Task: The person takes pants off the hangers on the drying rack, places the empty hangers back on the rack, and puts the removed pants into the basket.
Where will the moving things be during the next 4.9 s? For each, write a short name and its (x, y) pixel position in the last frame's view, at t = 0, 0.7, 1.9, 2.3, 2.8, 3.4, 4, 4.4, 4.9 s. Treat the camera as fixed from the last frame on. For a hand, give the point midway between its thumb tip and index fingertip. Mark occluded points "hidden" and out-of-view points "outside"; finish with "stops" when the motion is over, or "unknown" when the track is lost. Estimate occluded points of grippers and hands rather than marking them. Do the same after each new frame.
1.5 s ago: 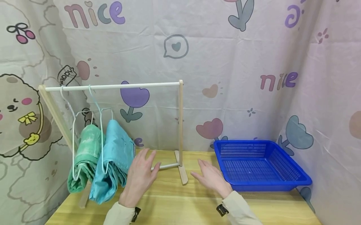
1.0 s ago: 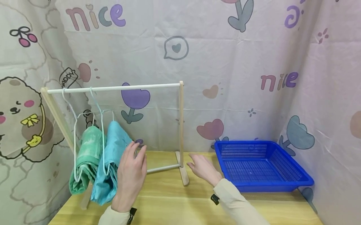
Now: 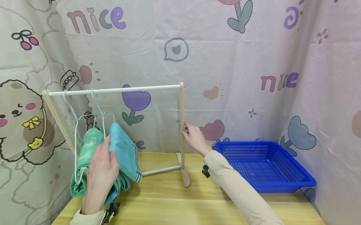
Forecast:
light blue pants: (124, 156) (125, 156) (131, 157) (136, 153) (141, 146) (148, 139) (157, 141) (162, 142) (165, 153)
light blue wire hanger: (104, 128) (106, 128) (109, 127) (115, 125) (122, 120) (127, 116) (136, 119) (142, 120) (149, 126)
left hand: (105, 143) (102, 136) (106, 136) (112, 136) (119, 131) (123, 129) (131, 132) (135, 134) (142, 142)
right hand: (179, 128) (177, 125) (178, 128) (178, 128) (178, 129) (179, 128) (179, 127) (177, 132) (170, 156)

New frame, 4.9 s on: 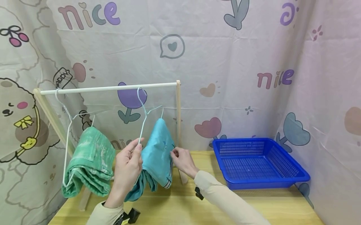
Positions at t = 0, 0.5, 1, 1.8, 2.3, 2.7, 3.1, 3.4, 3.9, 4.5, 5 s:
light blue pants: (156, 156) (157, 153) (155, 149) (152, 149) (157, 143) (161, 139) (163, 135) (166, 135) (166, 135) (171, 135) (174, 137)
light blue wire hanger: (144, 125) (145, 124) (139, 121) (130, 125) (135, 124) (137, 129) (137, 129) (137, 129) (142, 129) (145, 136) (150, 143)
left hand: (137, 142) (140, 139) (134, 138) (125, 143) (131, 147) (136, 146) (132, 145) (128, 148) (130, 149) (135, 156) (146, 155)
right hand: (167, 154) (160, 163) (160, 158) (162, 147) (169, 134) (173, 130) (176, 127) (179, 127) (179, 126) (180, 124) (182, 125)

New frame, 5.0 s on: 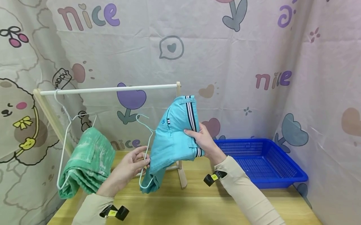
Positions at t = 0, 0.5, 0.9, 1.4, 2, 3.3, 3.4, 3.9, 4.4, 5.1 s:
light blue pants: (173, 137) (175, 144) (179, 142) (178, 141) (182, 141) (216, 148) (222, 147) (228, 134) (233, 127) (235, 122)
light blue wire hanger: (149, 144) (152, 156) (159, 165) (152, 160) (144, 159) (139, 165) (138, 164) (141, 159) stops
left hand: (145, 156) (148, 153) (150, 159) (150, 162) (140, 158) (136, 158) (136, 157) (138, 155) (137, 153) (138, 157)
right hand: (181, 125) (181, 129) (182, 129) (185, 126) (195, 124) (229, 127) (233, 125) (239, 116) (242, 107) (241, 97)

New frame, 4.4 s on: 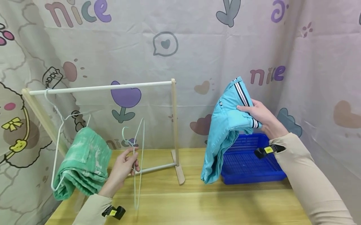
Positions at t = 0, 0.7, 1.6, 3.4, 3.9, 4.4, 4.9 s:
light blue pants: (228, 124) (233, 122) (234, 127) hidden hidden (246, 157) (252, 157)
left hand: (133, 151) (134, 156) (133, 157) (134, 161) (133, 163) (133, 161) (132, 156)
right hand: (237, 103) (236, 93) (238, 96) unknown

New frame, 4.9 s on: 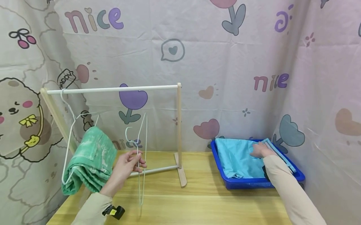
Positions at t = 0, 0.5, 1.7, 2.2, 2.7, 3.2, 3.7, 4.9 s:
light blue wire hanger: (141, 154) (141, 152) (137, 150) (134, 141) (130, 132) (135, 124) (139, 119) (129, 128)
left hand: (137, 155) (138, 154) (134, 147) (130, 136) (128, 123) (132, 112) (138, 110) (128, 119)
right hand: (250, 151) (221, 158) (199, 154) (176, 138) (174, 130) stops

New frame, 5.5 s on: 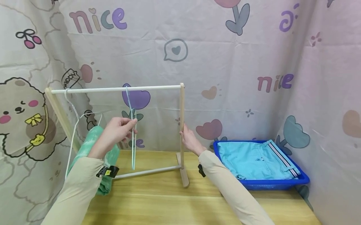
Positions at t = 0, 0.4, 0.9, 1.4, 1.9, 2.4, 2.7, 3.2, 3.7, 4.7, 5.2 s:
green patterned pants: (93, 153) (93, 153) (93, 153) (93, 153) (93, 153) (99, 158) (99, 158) (107, 157) (128, 151) (133, 141) (137, 148)
white wire hanger: (77, 125) (77, 125) (77, 125) (77, 125) (77, 125) (78, 125) (79, 125) (90, 124) (110, 120) (115, 113) (118, 120)
left hand: (131, 124) (126, 128) (117, 134) (98, 128) (72, 129) (71, 134) (71, 132) (84, 130) (105, 125) (110, 120) (113, 128)

